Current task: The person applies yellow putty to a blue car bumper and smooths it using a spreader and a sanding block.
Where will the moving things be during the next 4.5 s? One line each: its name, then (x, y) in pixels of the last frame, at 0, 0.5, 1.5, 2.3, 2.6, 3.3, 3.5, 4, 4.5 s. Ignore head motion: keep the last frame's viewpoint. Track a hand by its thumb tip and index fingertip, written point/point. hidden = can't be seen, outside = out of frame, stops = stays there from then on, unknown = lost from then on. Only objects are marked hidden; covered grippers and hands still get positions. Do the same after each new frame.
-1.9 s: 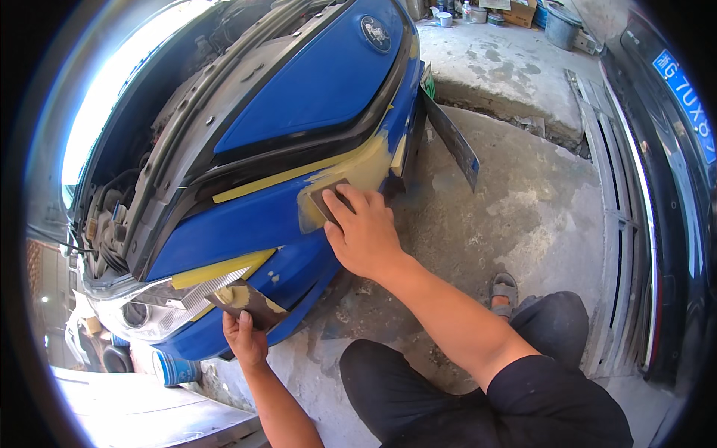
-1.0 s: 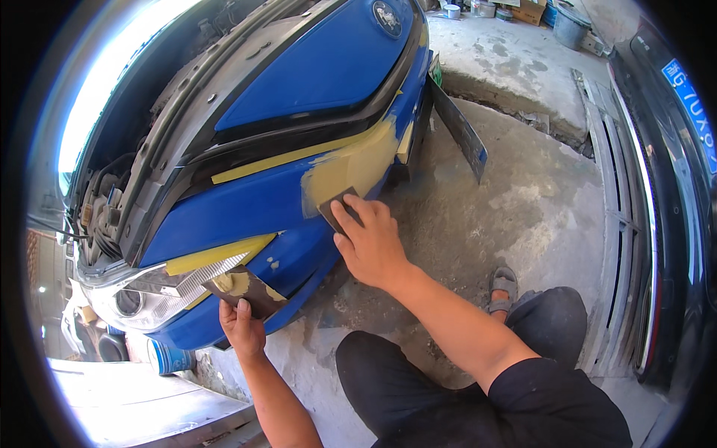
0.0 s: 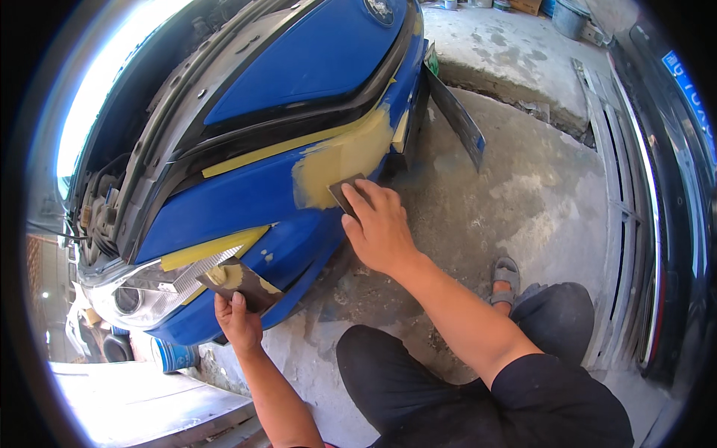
metal plate with yellow putty: (240, 286) (240, 286) (258, 277) (244, 277) (244, 279) (243, 278) (246, 277) (266, 264) (250, 266)
dark rectangular putty spreader: (351, 195) (354, 211) (362, 194) (351, 197) (336, 240) (333, 231) (329, 220) (348, 249) (353, 223)
left hand: (239, 296)/(230, 275) (237, 296)/(228, 275) (254, 292)/(239, 269) (240, 289)/(226, 268) (239, 289)/(226, 269) (237, 288)/(224, 268) (240, 287)/(227, 267) (264, 278)/(251, 258) (251, 282)/(235, 265)
right hand: (350, 221)/(350, 189) (353, 236)/(353, 205) (356, 217)/(363, 182) (347, 216)/(357, 188) (337, 257)/(340, 226) (332, 252)/(340, 220) (322, 239)/(333, 206) (353, 277)/(344, 249) (362, 252)/(351, 225)

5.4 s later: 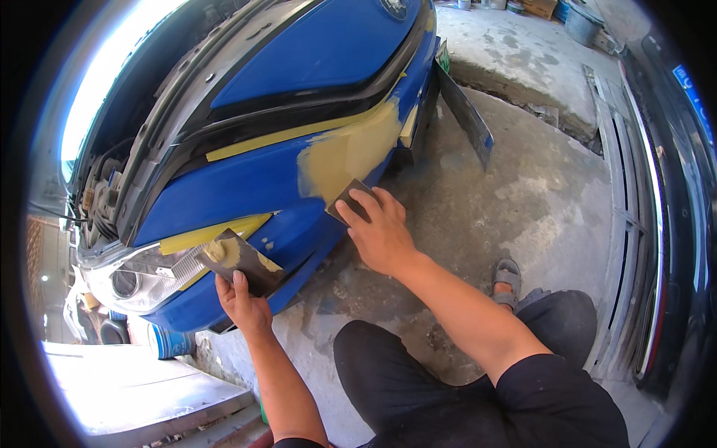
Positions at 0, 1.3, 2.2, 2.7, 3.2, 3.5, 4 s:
metal plate with yellow putty: (241, 262) hidden (247, 262) (277, 269) (276, 336) (293, 348) (341, 302)
dark rectangular putty spreader: (351, 204) (357, 189) (338, 239) (370, 231) (357, 159) (317, 181) (337, 246)
right hand: (359, 230)/(343, 204) (353, 209)/(360, 177) (341, 258)/(340, 229) (376, 255)/(377, 216) (346, 176)/(358, 144) (312, 202)/(317, 160) (347, 191)/(345, 162)

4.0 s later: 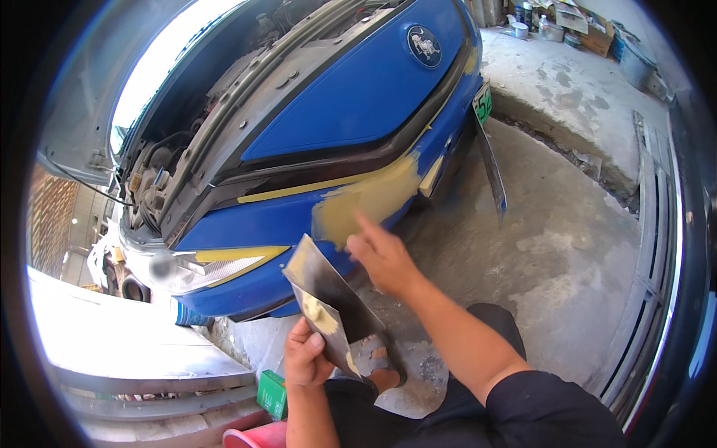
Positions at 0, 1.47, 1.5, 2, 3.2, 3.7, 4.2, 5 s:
metal plate with yellow putty: (327, 332) (317, 311) (328, 311) (316, 267) (297, 263) (302, 266) stops
dark rectangular putty spreader: (334, 288) (332, 271) (342, 272) (382, 257) (394, 204) (381, 207) (387, 203) (380, 205)
left hand: (317, 336)/(318, 303) (308, 316)/(316, 283) (313, 314)/(320, 280) (312, 284)/(304, 258) (302, 282)/(285, 260) (306, 286)/(292, 265) unknown
right hand: (352, 242)/(359, 212) (341, 267)/(336, 259) (346, 267)/(338, 264) (396, 283)/(374, 258) (396, 232)/(391, 200) (384, 235)/(380, 203) (386, 231)/(382, 199) (378, 231)/(374, 200)

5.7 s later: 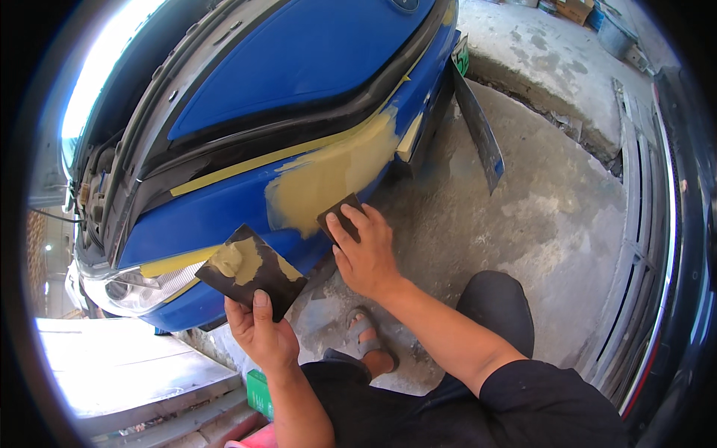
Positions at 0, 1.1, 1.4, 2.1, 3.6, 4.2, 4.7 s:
metal plate with yellow putty: (252, 271) (251, 273) (253, 272) (257, 270) (266, 260) (278, 256) (260, 265)
dark rectangular putty spreader: (342, 218) (351, 221) (357, 214) (370, 203) (368, 167) (364, 219) (383, 173)
left hand: (260, 298)/(237, 273) (258, 298)/(233, 272) (258, 298)/(235, 271) (259, 292)/(235, 265) (269, 283)/(245, 254) (278, 277)/(255, 247) (263, 285)/(239, 257)
right hand: (342, 248)/(332, 218) (358, 249)/(341, 228) (362, 237)/(345, 219) (376, 225)/(360, 205) (370, 200)/(362, 166) (364, 251)/(355, 215) (376, 194)/(387, 153)

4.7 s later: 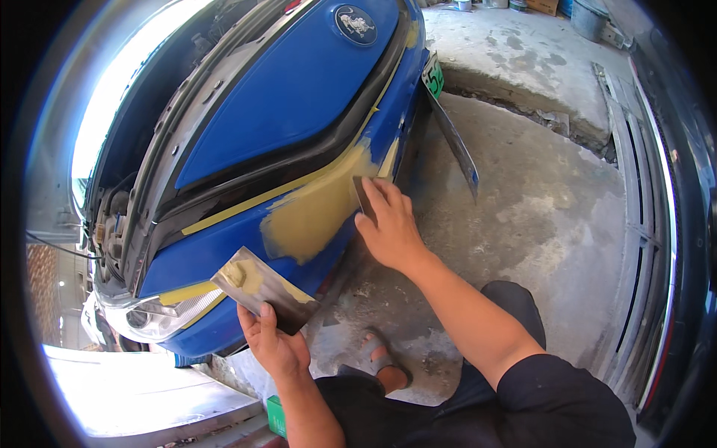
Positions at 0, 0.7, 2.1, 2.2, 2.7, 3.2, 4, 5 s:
metal plate with yellow putty: (263, 289) (259, 291) (263, 292) (267, 292) (282, 278) (271, 277) (263, 291) (264, 287)
dark rectangular putty spreader: (365, 199) (321, 249) (356, 224) (349, 229) (363, 287) (352, 274) (348, 250) (355, 263)
left hand: (266, 306)/(245, 284) (258, 309)/(239, 287) (263, 312)/(244, 289) (265, 310)/(246, 286) (283, 295)/(264, 270) (276, 296)/(254, 279) (266, 307)/(243, 289) (266, 303)/(242, 284)
right hand: (361, 219)/(366, 181) (325, 276)/(315, 239) (353, 245)/(355, 209) (347, 249)/(349, 215) (368, 311)/(348, 285) (367, 301)/(352, 280) (357, 220)/(339, 235) (363, 235)/(346, 247)

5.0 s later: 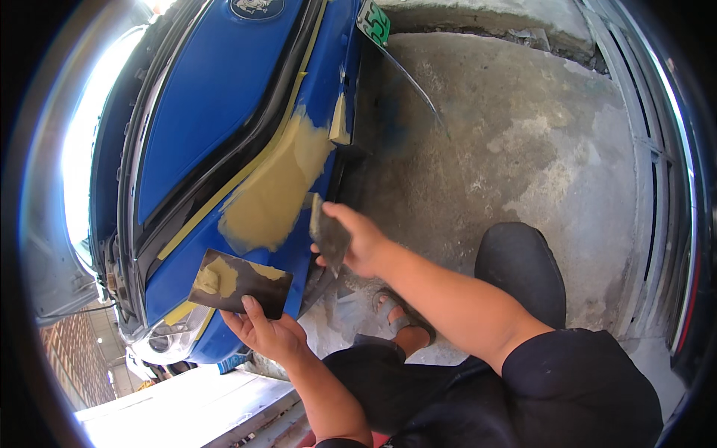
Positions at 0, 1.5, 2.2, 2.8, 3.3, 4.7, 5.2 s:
metal plate with yellow putty: (241, 284) (249, 284) (248, 286) (259, 275) (263, 267) (251, 249) (234, 258)
dark rectangular putty spreader: (328, 235) (324, 263) (296, 227) (332, 251) (334, 240) (340, 195) (301, 210)
left hand: (244, 300)/(222, 287) (250, 301)/(231, 281) (250, 303)/(230, 284) (258, 291)/(239, 270) (273, 284)/(251, 266) (262, 270)/(230, 254) (243, 274)/(210, 259)
right hand: (328, 205)/(316, 221) (326, 271)/(317, 249) (285, 224)/(288, 202) (347, 276)/(329, 252) (360, 265)/(336, 251) (339, 164)/(323, 183) (299, 192)/(291, 197)

